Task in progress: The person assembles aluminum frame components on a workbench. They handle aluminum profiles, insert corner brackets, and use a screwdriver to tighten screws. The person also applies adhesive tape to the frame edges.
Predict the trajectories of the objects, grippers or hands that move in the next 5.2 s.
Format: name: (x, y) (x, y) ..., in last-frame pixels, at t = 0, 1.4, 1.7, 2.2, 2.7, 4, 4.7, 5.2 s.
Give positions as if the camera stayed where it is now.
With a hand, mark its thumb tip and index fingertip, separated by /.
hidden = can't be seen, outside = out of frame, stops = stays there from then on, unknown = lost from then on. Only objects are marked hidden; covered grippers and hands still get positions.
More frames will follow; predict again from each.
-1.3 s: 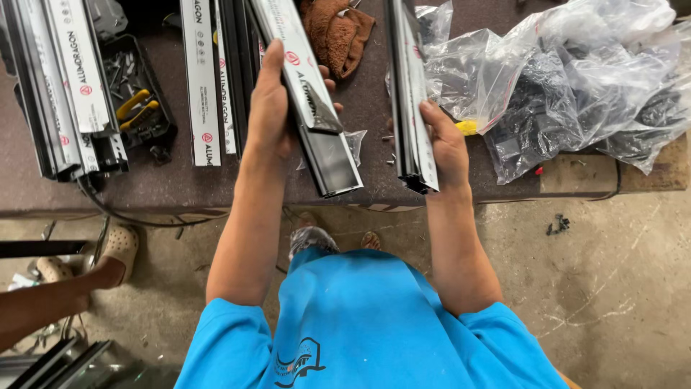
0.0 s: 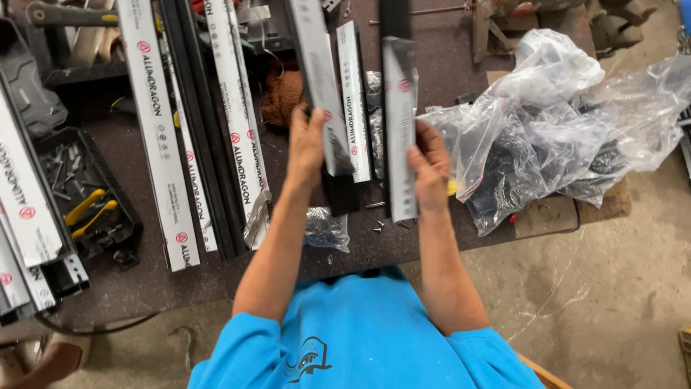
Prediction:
short black aluminum profile with white film: (322, 97) (535, 109) stops
short black aluminum profile with white film: (398, 103) (517, 109) stops
long black aluminum profile with white film: (153, 97) (170, 81) (170, 100) (180, 95) (180, 89) (209, 160) outside outside
long black aluminum profile with peeling white film: (235, 92) (235, 92) (250, 73) (266, 67) (274, 65) (370, 107) (350, 289) (459, 293)
left hand: (319, 95)/(320, 94) (195, 155)/(150, 146) (179, 154)/(185, 153) (210, 170)/(209, 160) (218, 166)/(198, 148) (301, 259)/(248, 232) outside outside
right hand: (402, 143)/(406, 116) (259, 162)/(273, 126) (257, 150)/(264, 127) (273, 160)/(276, 134) (292, 158)/(285, 129) (413, 191)/(366, 166) (500, 283)/(422, 246) (445, 289)/(401, 280)

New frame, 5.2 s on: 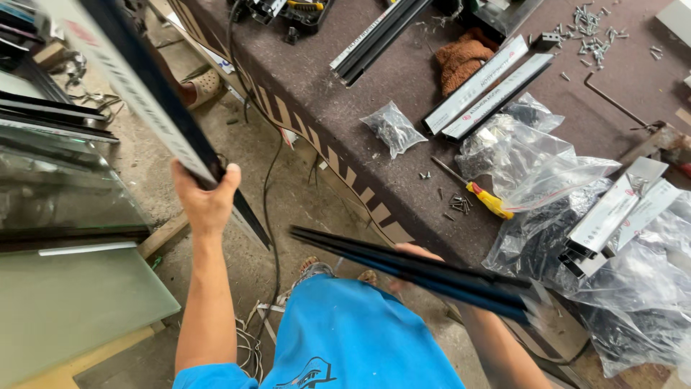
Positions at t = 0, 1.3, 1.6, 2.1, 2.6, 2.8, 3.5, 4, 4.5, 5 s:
short black aluminum profile with white film: (617, 207) (617, 207) (617, 207) (617, 207) (617, 207) (617, 207) (630, 212) (683, 162) (564, 118) (545, 108)
long black aluminum profile with white film: (157, 113) (328, 172) stops
long black aluminum profile with peeling white film: (421, 276) (415, 265) (407, 260) (399, 231) (429, 238) (435, 231) (444, 281) stops
left hand: (236, 163)/(204, 153) (345, 178)/(325, 155) (343, 189)/(309, 161) (430, 234)/(421, 196) (473, 249)/(461, 208) (473, 233)/(456, 198) (436, 259)/(483, 243) (564, 245)/(586, 221) (519, 233)/(527, 220) (502, 197)/(497, 190)
right hand: (414, 265)/(387, 243) (389, 259)/(407, 239) (388, 254)/(407, 249) (388, 261)/(397, 253) (434, 287)/(441, 255) (503, 296)/(505, 270) (568, 259)/(631, 245) (595, 242)/(638, 229) (535, 216)/(560, 199) (512, 209)/(542, 185)

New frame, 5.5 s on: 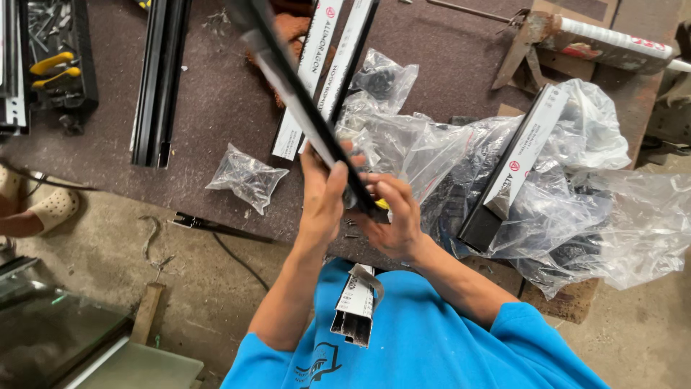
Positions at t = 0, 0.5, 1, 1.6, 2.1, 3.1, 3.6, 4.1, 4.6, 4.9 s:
short black aluminum profile with white film: (302, 103) (307, 106) (313, 111) (316, 117) (325, 114) (360, 109) (429, 72) (370, 80) (282, 128) (257, 139)
clear zip bag with red seal: (405, 151) (405, 151) (405, 151) (405, 151) (405, 151) (407, 160) (406, 132) (422, 144) (412, 144) (411, 146)
left hand: (334, 163)/(317, 135) (297, 136)/(335, 123) (298, 140)/(339, 133) (302, 145)/(342, 139) (316, 143)/(357, 142) (398, 193)/(380, 163) (448, 174)/(425, 134) (394, 182)/(379, 153) (348, 179)/(329, 166) (330, 179)/(309, 161)
right hand: (351, 212)/(383, 181) (351, 222)/(350, 207) (357, 216)/(357, 209) (371, 217)/(364, 208) (361, 204)/(367, 203) (432, 194)/(409, 172) (392, 156)/(385, 135) (396, 162)/(383, 123) (380, 161)/(377, 118) (385, 162)/(386, 112)

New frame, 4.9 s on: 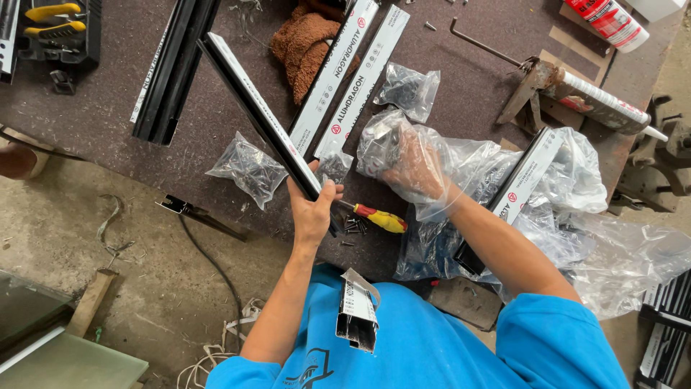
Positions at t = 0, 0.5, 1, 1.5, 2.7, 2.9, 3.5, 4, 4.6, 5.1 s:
short black aluminum profile with white film: (267, 130) (260, 149) (407, 80) (382, 58) (294, 87) (298, 90) (276, 99) (259, 86) (226, 94) (298, 89)
clear zip bag with red seal: (410, 162) (423, 165) (457, 175) (458, 161) (434, 167) stops
metal roller bracket with white wheel: hidden hidden hidden (486, 205) (398, 211) (410, 209) (397, 189) (396, 180) (409, 194) (384, 188)
left hand: (329, 181)/(310, 161) (321, 199)/(303, 177) (412, 171)/(405, 134) (421, 116)/(410, 89) (308, 112)/(331, 112) (307, 110)/(332, 112) (282, 124)/(317, 111) (291, 134)/(316, 108) (295, 155)/(313, 122) (367, 189)/(359, 148)
right hand: (383, 174)/(391, 127) (403, 175)/(413, 123) (435, 181)/(439, 146) (465, 220)/(471, 194) (416, 224)/(414, 189) (432, 224)/(425, 193) (416, 193)/(402, 189) (418, 184)/(403, 169) (440, 177)/(403, 175) (373, 213)/(411, 178)

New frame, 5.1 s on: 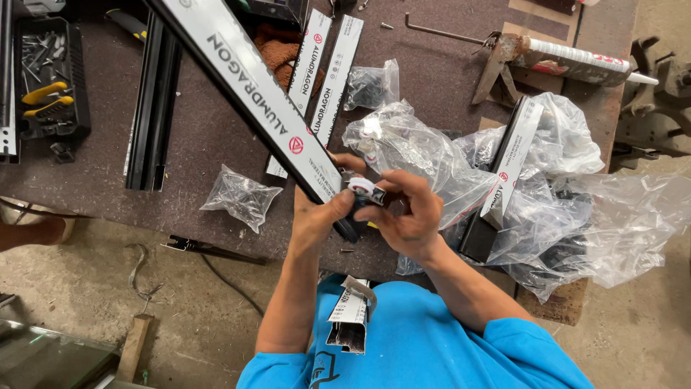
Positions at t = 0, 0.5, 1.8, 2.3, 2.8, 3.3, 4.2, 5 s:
short black aluminum profile with white film: (265, 113) (265, 138) (187, 168) (188, 152) (205, 132) (198, 134) (198, 133) (201, 141)
metal roller bracket with white wheel: (365, 190) (353, 204) (278, 196) (282, 184) (309, 169) stops
yellow and red screwdriver: (367, 221) (367, 221) (377, 215) (382, 206) (408, 191) (406, 186) (410, 182) (412, 181)
left hand: (350, 194)/(337, 157) (354, 214)/(339, 183) (269, 200)/(252, 175) (277, 190)/(255, 164) (304, 176)/(277, 150) (302, 176)/(275, 147) (306, 173)/(277, 146) (308, 177)/(283, 151)
right hand: (360, 216)/(389, 176) (355, 223)/(381, 192) (414, 238)/(418, 212) (434, 217)/(438, 190) (484, 212)/(474, 177) (458, 202)/(470, 171) (466, 212)/(480, 166) (480, 190)/(463, 172)

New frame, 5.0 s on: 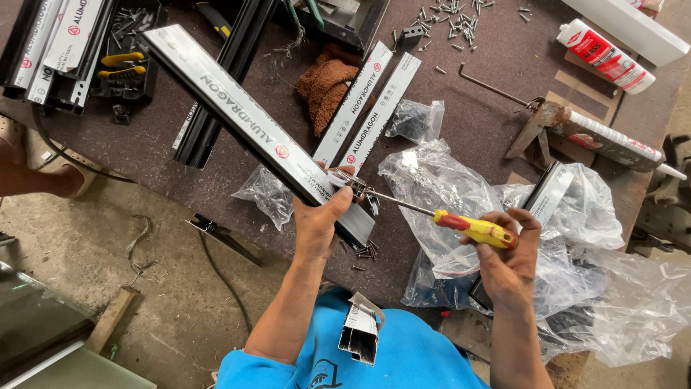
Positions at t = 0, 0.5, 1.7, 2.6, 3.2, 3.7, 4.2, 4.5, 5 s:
short black aluminum profile with white film: (259, 136) (257, 139) (218, 144) (287, 153) (269, 147) (290, 144) (312, 144) (276, 159) (210, 238)
long black aluminum profile with peeling white film: (361, 328) (361, 328) (361, 328) (361, 328) (361, 328) (361, 328) (361, 328) (361, 328) (338, 316)
metal roller bracket with white wheel: (349, 184) (348, 186) (307, 187) (413, 203) (382, 223) (378, 209) (361, 226) (342, 232) (301, 296)
yellow and red screwdriver: (442, 218) (430, 225) (413, 204) (380, 195) stops
left hand: (346, 191)/(327, 162) (343, 193)/(324, 167) (305, 191)/(291, 169) (305, 173)/(331, 172) (285, 171)/(319, 165) (296, 178)/(338, 160) (340, 196)/(343, 182) (317, 199)/(312, 186) (266, 271)/(260, 252)
right hand: (504, 242)/(490, 221) (496, 237)/(474, 218) (428, 247)/(428, 227) (409, 214)/(407, 198) (387, 234)/(390, 209) (387, 242)/(382, 198) (352, 252)/(370, 212) (386, 364)/(365, 267) (342, 338)/(329, 286)

